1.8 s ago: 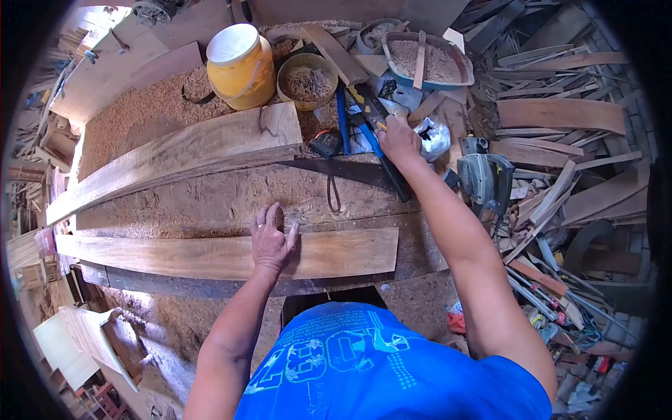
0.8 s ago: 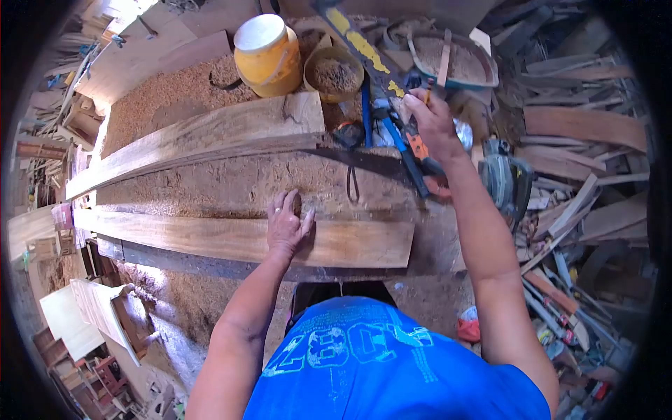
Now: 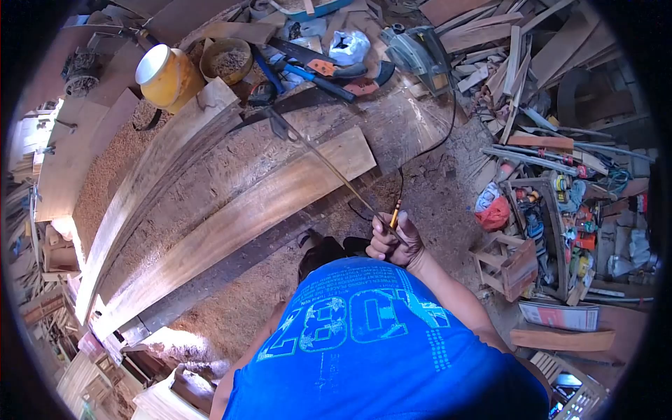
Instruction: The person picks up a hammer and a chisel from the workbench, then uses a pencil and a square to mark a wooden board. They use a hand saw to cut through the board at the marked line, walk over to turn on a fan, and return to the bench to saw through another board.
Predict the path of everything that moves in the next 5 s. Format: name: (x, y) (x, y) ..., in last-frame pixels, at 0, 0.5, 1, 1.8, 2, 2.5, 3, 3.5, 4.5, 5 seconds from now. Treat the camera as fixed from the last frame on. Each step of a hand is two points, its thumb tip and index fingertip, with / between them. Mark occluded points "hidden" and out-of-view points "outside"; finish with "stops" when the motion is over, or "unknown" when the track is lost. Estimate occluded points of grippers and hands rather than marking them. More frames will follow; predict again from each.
black and yellow try square: (323, 161) (381, 167) (378, 166) (361, 174) (362, 171) (361, 174) (359, 171) (361, 167) stops
yellow pencil: (395, 215) hidden hidden (398, 220) (409, 215) (437, 200) (410, 181) (397, 170) (371, 145) (383, 149)
left hand: (295, 306)/(294, 302) (536, 346)/(527, 333) outside/(553, 416) (331, 146)/(309, 157) (331, 144)/(310, 156) (334, 144)/(312, 149) (331, 143)/(309, 145) (335, 141)/(310, 141) (332, 143)/(311, 140) (334, 143)/(313, 148)
right hand: (407, 213)/(380, 230) (416, 205)/(396, 220) (412, 204)/(392, 216) (389, 221)/(378, 232) (397, 218)/(391, 227) (437, 185)/(425, 195) (410, 183)/(410, 173) (396, 171)/(395, 160) (369, 148)/(365, 134) (379, 151)/(375, 140)

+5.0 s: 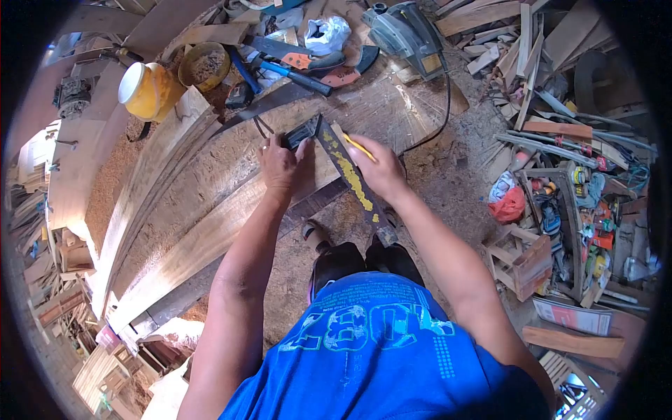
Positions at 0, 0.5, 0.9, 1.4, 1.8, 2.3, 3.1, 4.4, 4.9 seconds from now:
long light wooden board: (212, 227) (212, 227) (212, 227) (208, 242) (204, 236) (201, 236) (200, 251) (224, 227) (221, 225)
black and yellow try square: (344, 164) (348, 168) (343, 162) (415, 132) (441, 145) (437, 146) (294, 98) (263, 81) (263, 81)
yellow pencil: (359, 147) (370, 175) (377, 195) (431, 192) (445, 201) (442, 203) (342, 128) (250, 98) (250, 98)
gray-green electric planer: (405, 38) (405, 38) (405, 38) (405, 38) (405, 38) (405, 38) (405, 38) (406, 34) (434, 51)
left hand: (309, 142)/(290, 148) (307, 141)/(287, 145) (309, 148)/(288, 154) (315, 205)/(285, 156) (299, 195)/(284, 153) (294, 190)/(286, 151) (309, 207)/(281, 159) stops
right hand: (352, 150)/(350, 137) (374, 190)/(374, 186) (365, 194)/(369, 192) (419, 180)/(415, 184) (437, 187)/(431, 190) (435, 189)/(429, 190) (322, 127)/(323, 124) (402, 22)/(409, 20) (433, 51)/(433, 57)

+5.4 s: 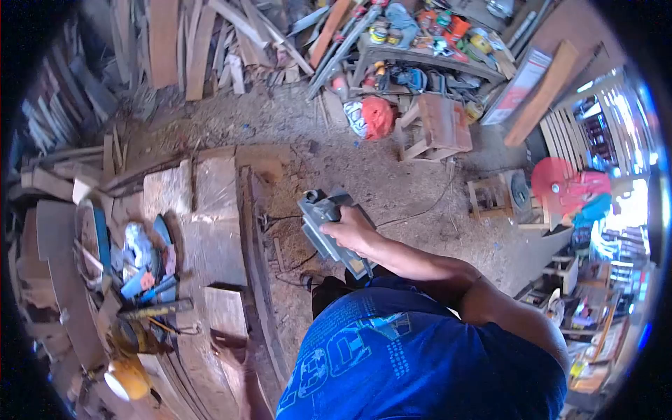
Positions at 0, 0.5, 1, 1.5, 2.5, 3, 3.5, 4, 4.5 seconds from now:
long light wooden board: (244, 384) (258, 274) (273, 226) (290, 200) (220, 351) (221, 348) (190, 303) (254, 262) hidden
gray-green electric planer: (334, 231) (396, 161) (452, 121) (451, 123) hidden hidden (455, 125) stops
left hand: (253, 335)/(211, 328) (232, 233)/(203, 228) (234, 232)/(207, 231) (252, 246)/(221, 242) (224, 201)/(210, 198) (226, 203)/(214, 195) (225, 208)/(215, 201) (256, 232)/(236, 223) (354, 251)/(346, 238)
right hand: (321, 225)/(326, 226) (404, 137)/(404, 141) (452, 115)/(454, 115) (446, 129)/(452, 126) (181, 250)/(177, 249) (167, 248)/(163, 247) (242, 220)/(238, 219) (346, 217)/(341, 216) (441, 228)/(440, 227)

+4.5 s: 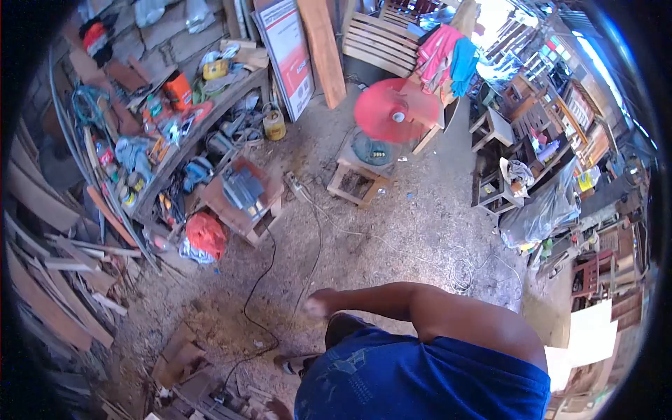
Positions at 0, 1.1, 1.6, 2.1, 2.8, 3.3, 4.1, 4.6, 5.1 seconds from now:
electric fan with red blades: (394, 119) (394, 119) (394, 119) (394, 119) (390, 122) (380, 123) stops
left hand: (276, 386)/(262, 381) (309, 314)/(307, 319) (374, 238)/(373, 242) (379, 184)/(376, 191) (372, 172)/(367, 178) (361, 176)/(356, 182) (325, 347)/(320, 349) (308, 366)/(305, 368) (289, 393)/(291, 394)
right hand: (312, 312)/(313, 309) (416, 300)/(415, 299) (442, 284)/(442, 283) (432, 343)/(431, 347) (432, 323)/(430, 327) (430, 326)/(429, 329) (437, 268)/(436, 269) (394, 280)/(395, 280) (307, 311)/(305, 306)

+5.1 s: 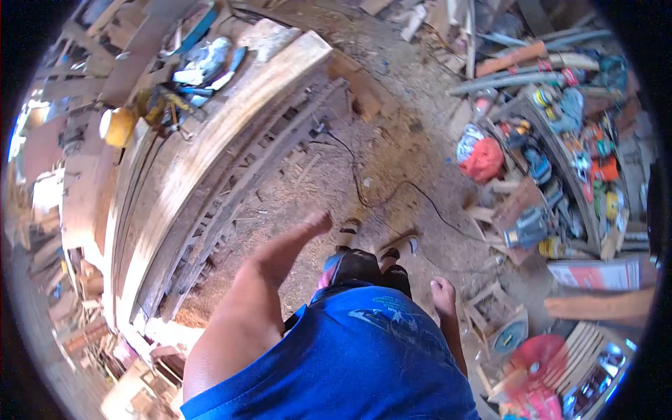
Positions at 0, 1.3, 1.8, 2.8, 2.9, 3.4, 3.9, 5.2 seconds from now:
long light wooden board: (191, 166) (191, 166) (191, 166) (195, 163) (195, 162) (211, 151) (188, 166) (214, 170)
long hand saw with reddish-brown handle: (205, 97) (205, 95) (203, 50) (280, 36) (302, 29) (333, 43) (318, 27) (331, 25)
left hand: (329, 221)/(325, 221) (237, 69)/(237, 71) (261, 20)/(255, 20) (233, 142)/(206, 120) (233, 146)/(206, 122) (257, 129)/(230, 106) (234, 140)/(212, 123) (217, 176)/(204, 167)
right hand: (432, 281)/(433, 278) (321, 93)/(322, 93) (308, 36)/(302, 28) (369, 64)/(368, 48) (375, 74)/(377, 61) (376, 90)/(383, 80) (371, 66)/(379, 58) (376, 72)/(381, 63)

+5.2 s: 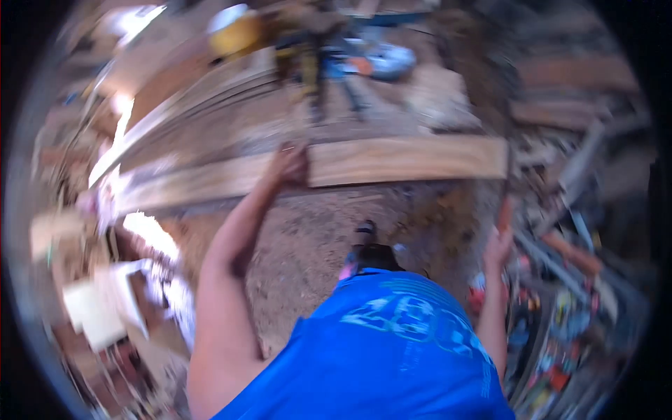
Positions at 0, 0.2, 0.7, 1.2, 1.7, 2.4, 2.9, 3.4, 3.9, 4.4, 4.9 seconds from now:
long light wooden board: (304, 166) (321, 160) (302, 166) (300, 158) (334, 151) (329, 148) (364, 148) stops
long hand saw with reddish-brown handle: (509, 168) (519, 175) (515, 184) (504, 178) (517, 179) (521, 190) (533, 150) (518, 144) (521, 162) (522, 175) (511, 132)
left hand: (307, 181)/(300, 160) (306, 181)/(304, 148) (306, 183)/(301, 161) (288, 179)/(288, 149) (390, 177)/(389, 137) (421, 171)/(419, 133) (488, 127)/(468, 126) (491, 131)/(470, 119) (492, 132)/(469, 131) stops
right hand: (496, 229)/(504, 223) (508, 233)/(512, 229) (500, 240)/(509, 232) (495, 236)/(502, 227) (507, 240)/(517, 231) (511, 258)/(530, 243) (528, 210)/(544, 188) (521, 203)/(531, 181) (529, 222)/(538, 199) (529, 236)/(539, 215) (513, 183)/(525, 162)

